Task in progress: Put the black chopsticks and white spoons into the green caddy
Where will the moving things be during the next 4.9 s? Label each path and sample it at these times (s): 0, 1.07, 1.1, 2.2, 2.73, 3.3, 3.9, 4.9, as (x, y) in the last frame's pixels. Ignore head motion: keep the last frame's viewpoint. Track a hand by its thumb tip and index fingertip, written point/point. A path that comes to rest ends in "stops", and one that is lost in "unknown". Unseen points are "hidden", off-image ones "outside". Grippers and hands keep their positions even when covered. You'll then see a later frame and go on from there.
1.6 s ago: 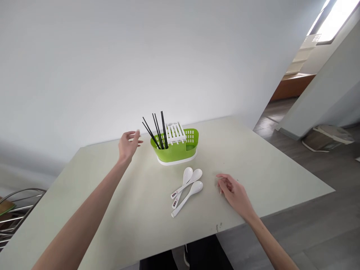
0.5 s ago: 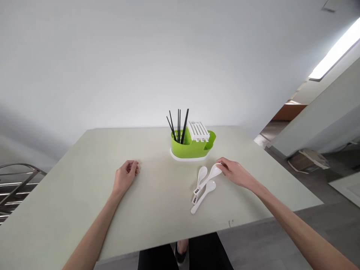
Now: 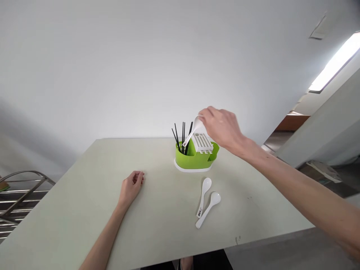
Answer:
white soup spoon: (192, 130) (176, 142) stops
white soup spoon: (204, 194) (204, 194) (204, 194) (199, 192) (193, 137) (180, 148) stops
right hand: (203, 118)/(202, 119) (175, 144)/(178, 145) (175, 144)/(177, 145) (202, 175)/(204, 179) (202, 129)/(199, 129) (182, 148)/(181, 148) (220, 180)/(215, 178) (211, 197)/(202, 195)

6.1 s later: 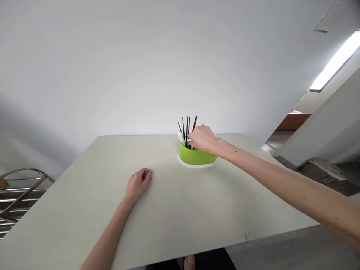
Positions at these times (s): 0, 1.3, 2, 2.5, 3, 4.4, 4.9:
green utensil caddy: (197, 154) (216, 147) (235, 141) (242, 140) stops
white soup spoon: (190, 140) hidden (235, 129) stops
right hand: (190, 141)/(195, 142) (221, 146)/(217, 129) (241, 147)/(240, 127) (242, 174)/(242, 167) unknown

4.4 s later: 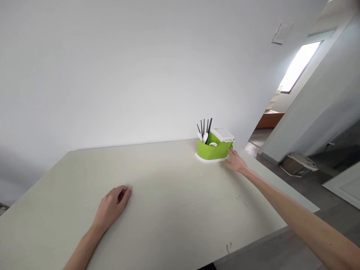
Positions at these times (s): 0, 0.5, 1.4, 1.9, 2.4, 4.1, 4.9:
bunch of black chopsticks: (205, 129) (205, 129) (205, 129) (205, 129) (205, 129) (45, 248) (45, 268)
left hand: (131, 190)/(129, 195) (132, 189)/(130, 195) (133, 189)/(130, 194) (138, 182)/(134, 188) (185, 132)/(173, 134) (77, 182)/(75, 191) (92, 192)/(89, 183)
right hand: (226, 159)/(227, 146) (226, 162)/(228, 148) (224, 162)/(227, 150) (219, 165)/(220, 152) (210, 173)/(211, 156) (207, 188)/(207, 169) (207, 187)/(207, 169)

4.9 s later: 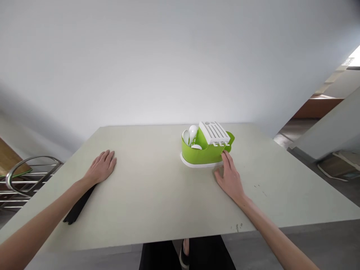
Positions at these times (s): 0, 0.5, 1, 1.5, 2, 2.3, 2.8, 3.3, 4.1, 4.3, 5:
white soup spoon: (186, 137) (186, 137) (186, 137) (186, 137) (186, 137) (186, 137) hidden hidden (134, 124) (134, 163) (141, 179)
white soup spoon: (196, 147) (196, 147) (198, 127) (115, 177) (115, 183) (115, 187) stops
white soup spoon: (192, 133) (192, 133) (192, 133) (192, 133) (192, 133) (192, 133) (194, 129) (192, 129) (134, 132) (126, 169) (127, 178)
left hand: (115, 160)/(113, 153) (185, 151)/(187, 138) (188, 122)/(188, 119) (113, 162)/(116, 160) (119, 168)/(118, 165) (151, 148)/(146, 144) (196, 137)/(190, 127) (195, 133)/(189, 124) (132, 123)/(126, 129) (133, 161)/(122, 162) (139, 170)/(128, 173)

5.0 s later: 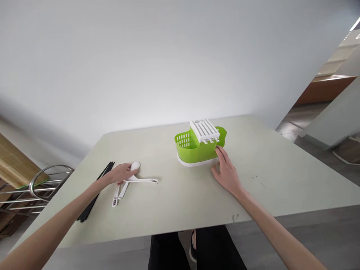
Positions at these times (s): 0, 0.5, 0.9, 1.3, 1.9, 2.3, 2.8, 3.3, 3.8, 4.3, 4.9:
green utensil caddy: (200, 146) (200, 146) (200, 146) (200, 146) (194, 148) (144, 143) (119, 145) stops
white soup spoon: (141, 180) (132, 183) (146, 181) (136, 179) stops
left hand: (138, 172)/(129, 176) (139, 159)/(132, 162) (160, 162)/(150, 162) (160, 157)/(153, 157) (211, 140)/(212, 134) (144, 134)/(147, 124) (130, 153)/(129, 142) (139, 187)/(142, 173) (143, 206)/(144, 188) (145, 206)/(147, 191) (144, 205)/(146, 191)
right hand: (215, 165)/(214, 147) (215, 164)/(214, 146) (216, 162)/(216, 144) (216, 162)/(217, 144) (211, 170)/(207, 152) (207, 177)/(210, 158) (206, 177)/(210, 163) (208, 177)/(209, 164) (209, 177)/(209, 165) (210, 179)/(208, 168) (213, 183)/(209, 173)

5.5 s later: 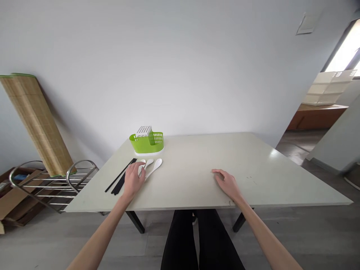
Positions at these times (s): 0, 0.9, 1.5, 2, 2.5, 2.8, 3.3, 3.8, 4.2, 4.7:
bunch of black chopsticks: (120, 178) (120, 178) (124, 169) (147, 159) (182, 165) (189, 164) (188, 173) stops
white soup spoon: (155, 167) (155, 167) (155, 167) (155, 167) (155, 167) (155, 167) (155, 167) (155, 167) (162, 161) (190, 157)
white soup spoon: (141, 164) (141, 164) (141, 164) (141, 164) (141, 164) (141, 164) (141, 164) (141, 164) (156, 163) (185, 157)
white soup spoon: (148, 164) (148, 164) (148, 164) (148, 164) (148, 164) (148, 164) (148, 164) (148, 164) (160, 159) (188, 153)
left hand: (144, 169)/(146, 165) (128, 174)/(121, 171) (121, 181)/(119, 180) (145, 167)/(142, 170) (177, 177)/(177, 172) (187, 177)/(186, 174) (166, 168)/(153, 157) (156, 170)/(148, 169) (159, 171)/(157, 166) (181, 166)/(182, 163)

